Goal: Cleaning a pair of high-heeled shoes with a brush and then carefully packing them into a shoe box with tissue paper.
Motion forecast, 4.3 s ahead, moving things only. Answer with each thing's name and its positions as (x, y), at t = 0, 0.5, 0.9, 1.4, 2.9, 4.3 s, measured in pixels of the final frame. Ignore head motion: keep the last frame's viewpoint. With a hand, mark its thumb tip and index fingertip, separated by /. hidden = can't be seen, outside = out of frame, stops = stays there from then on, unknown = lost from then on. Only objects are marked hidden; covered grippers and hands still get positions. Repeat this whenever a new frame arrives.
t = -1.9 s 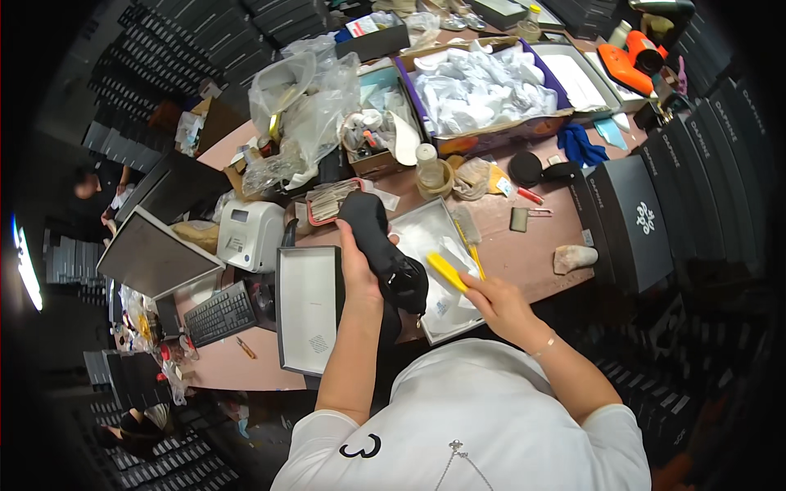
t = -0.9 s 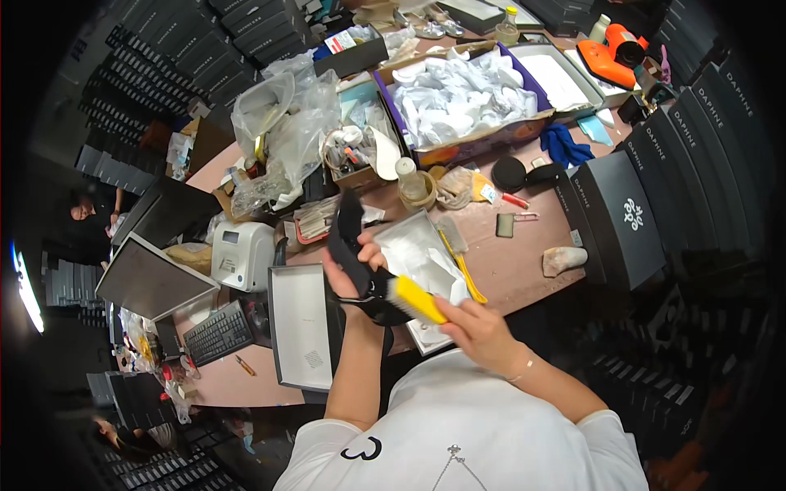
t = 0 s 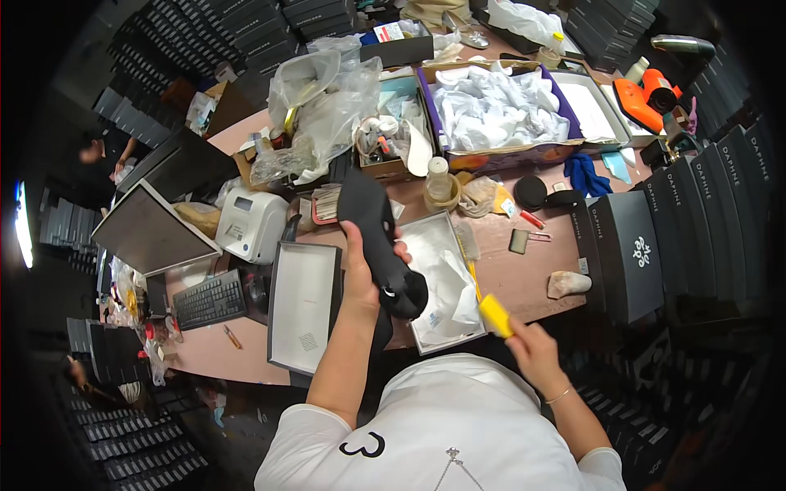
black suede high-heeled shoe: (378, 245) (437, 270) (433, 304) (424, 305) (423, 312) (398, 346)
yellow brush with red handle: (499, 319) (450, 337) (482, 266) (467, 278) (423, 256) (445, 262)
left hand: (343, 222)/(387, 224) (387, 274)/(449, 290) (398, 267)/(464, 296) (389, 265)/(458, 290) (437, 301)/(467, 314) (408, 273)/(431, 279)
right hand: (505, 339)/(509, 318) (470, 353)/(464, 330) (514, 279)/(512, 256) (510, 282)/(507, 263) (445, 302)/(428, 270) (447, 296)/(444, 281)

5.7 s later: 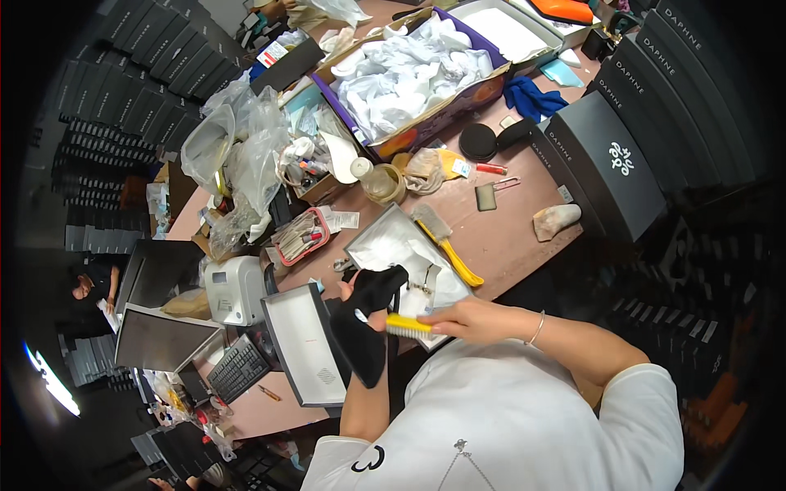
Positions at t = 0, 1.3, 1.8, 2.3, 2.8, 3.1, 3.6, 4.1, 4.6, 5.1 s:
black suede high-heeled shoe: (362, 319) (360, 321) (358, 320) (359, 319) (383, 360) (416, 334) (475, 284) (465, 286) (446, 322) (426, 301)
yellow brush with red handle: (414, 327) (418, 287) (429, 292) (488, 215) stops
crumpled white tissue wad: hidden hidden hidden (321, 336) (348, 362) (385, 330) (416, 296) (441, 266) (412, 302) hidden
left hand: (349, 283)/(375, 272) (354, 280)/(382, 276) (342, 277)/(373, 273) (383, 270)/(409, 285) (438, 315)/(462, 329) (458, 345)/(479, 350) (435, 266)/(434, 258) (435, 280)/(453, 267) (418, 324)/(447, 300) (390, 311)/(425, 281)
right hand: (429, 320)/(416, 305) (450, 302)/(429, 284) (469, 296)/(444, 280) (439, 316)/(421, 301) (462, 395)/(421, 369) (486, 371)/(471, 348) (518, 319)/(516, 293) (521, 335)/(508, 305) (421, 303)/(416, 300) (410, 287)/(397, 283)

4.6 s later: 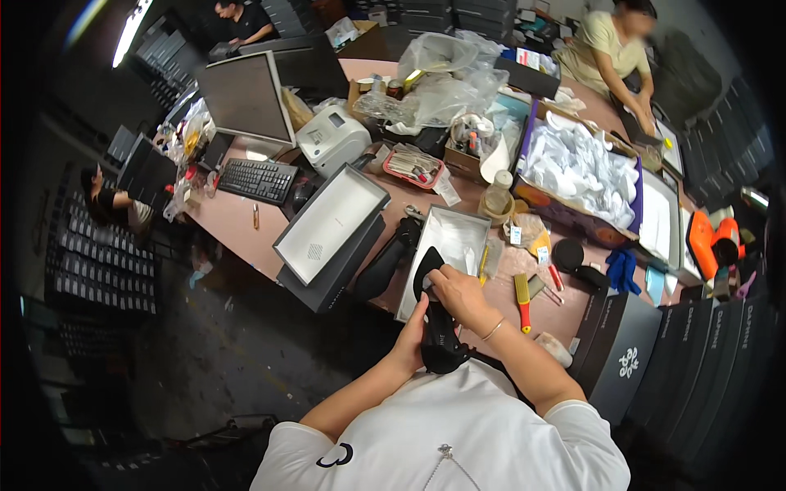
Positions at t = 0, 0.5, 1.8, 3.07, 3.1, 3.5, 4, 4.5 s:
black suede high-heeled shoe: (436, 313) (439, 289) (444, 310) (438, 306) (438, 307) (438, 309) (435, 303) (443, 306)
crumpled white tissue wad: (429, 281) hidden (457, 227) stops
white cardboard toe insert: hidden hidden (442, 288) (441, 295) (441, 296) (427, 277) (428, 288) (436, 272)
left hand: (422, 293)/(452, 303) (416, 267)/(451, 280) (422, 291)/(456, 298) (410, 284)/(448, 291) (410, 285)/(448, 292) (414, 285)/(446, 294) stops
right hand: (437, 286)/(438, 280) (442, 270)/(439, 259) (456, 305)/(436, 263) (462, 296)/(454, 284) (462, 299)/(455, 288) (437, 289)/(441, 286) (443, 299)/(440, 292) (443, 292)/(435, 283)

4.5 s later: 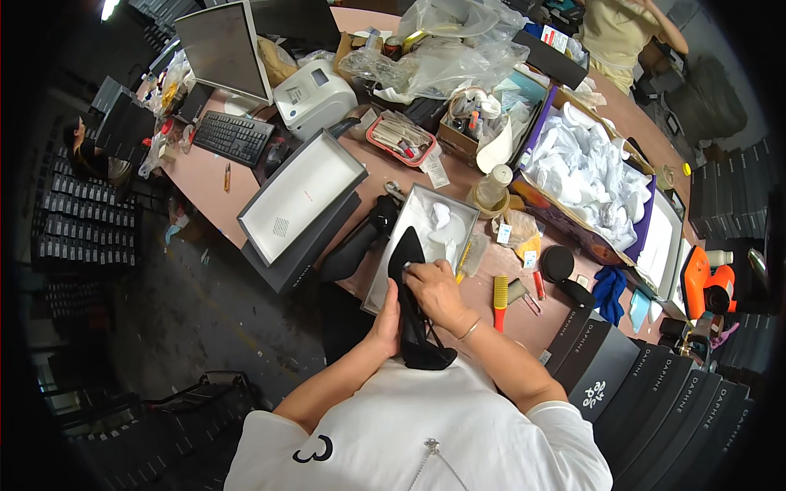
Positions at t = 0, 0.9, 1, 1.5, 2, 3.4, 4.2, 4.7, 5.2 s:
black suede high-heeled shoe: (411, 304) (399, 298) (400, 296) (405, 298) (402, 296) (392, 301) (410, 321) (431, 320) (434, 307)
yellow brush with red handle: (500, 301) (500, 301) (500, 301) (500, 301) (500, 301) (500, 301) (500, 301) (500, 298) (501, 264)
crumpled white tissue wad: (440, 216) (436, 232) (436, 234) (443, 220) (427, 251) (381, 269) (416, 290) (452, 296) (456, 289)
left hand: (384, 277)/(421, 284) (370, 276)/(417, 286) (369, 275)/(416, 286) (386, 279)/(416, 298) (378, 274)/(413, 292) (375, 280)/(405, 295) (384, 298)/(425, 321) (438, 332)/(436, 310) (436, 324)/(441, 308)
right hand: (412, 290)/(405, 279) (446, 235)/(446, 229) (437, 247)/(439, 234) (411, 262)/(409, 220) (433, 255)/(433, 239) (448, 238)/(455, 236) (418, 294)/(445, 249) (491, 314)/(504, 312) (511, 294)/(513, 267)

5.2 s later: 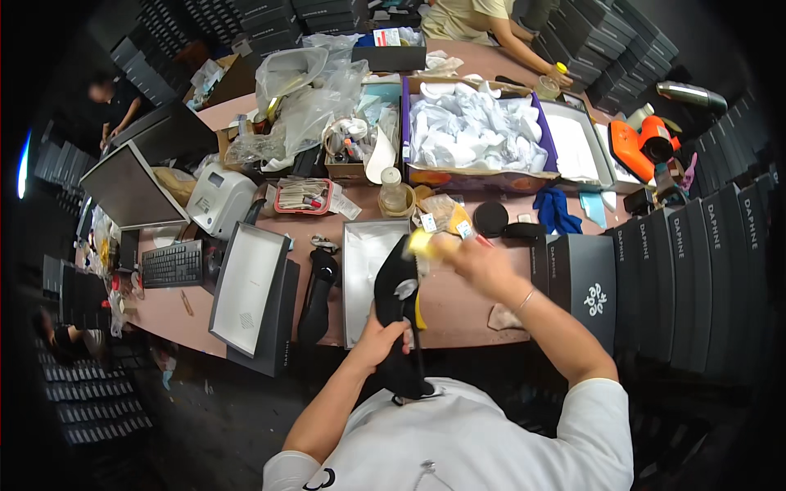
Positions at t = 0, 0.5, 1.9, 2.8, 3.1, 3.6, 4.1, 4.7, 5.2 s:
black suede high-heeled shoe: (398, 314) (396, 319) (499, 271) (482, 263) (482, 263) (487, 264) (441, 270) stops
black suede high-heeled shoe: (318, 296) (318, 296) (322, 286) (349, 315) (377, 299) stops
yellow brush with red handle: (429, 247) (427, 245) (471, 288) stops
crumpled white tissue wad: (405, 288) (403, 293) (501, 247) (484, 250) (484, 250) (488, 246) (435, 247) stops
small pink thread snips: hidden hidden hidden hidden hidden hidden (482, 262) (444, 307) (423, 333)
left hand: (407, 327)/(405, 312) (402, 324)/(415, 334) (336, 303)/(309, 283) (333, 330)/(310, 302) (370, 325)/(368, 308) (402, 334)/(397, 321) (381, 324)/(380, 308) (388, 320)/(390, 305) (400, 334)/(396, 308)
right hand: (456, 266)/(442, 243) (446, 274)/(435, 251) (486, 329)/(496, 304) (388, 372)/(380, 334) (391, 353)/(395, 312) (484, 290)/(508, 264) (493, 264)/(494, 254) (454, 312)/(446, 301) (422, 342)/(419, 323)

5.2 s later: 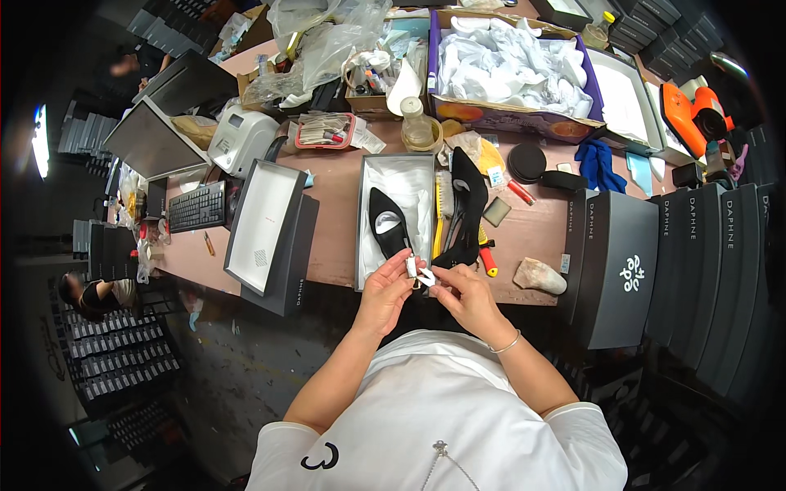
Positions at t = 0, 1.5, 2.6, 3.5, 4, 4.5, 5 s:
small pink thread snips: (437, 281) (436, 283) (437, 294) (440, 319) (440, 300) stops
left hand: (413, 279)/(412, 250) (424, 294)/(400, 258) (403, 286)/(403, 266) (400, 284)/(411, 271) (414, 281)/(414, 271) (423, 293)/(417, 277) (428, 299)/(423, 284)
right hand: (436, 291)/(434, 270) (431, 288)/(432, 271) (416, 305)/(421, 300) (432, 329)/(427, 304) (442, 313)/(448, 287) (441, 310)/(447, 284) (437, 307)/(440, 288)

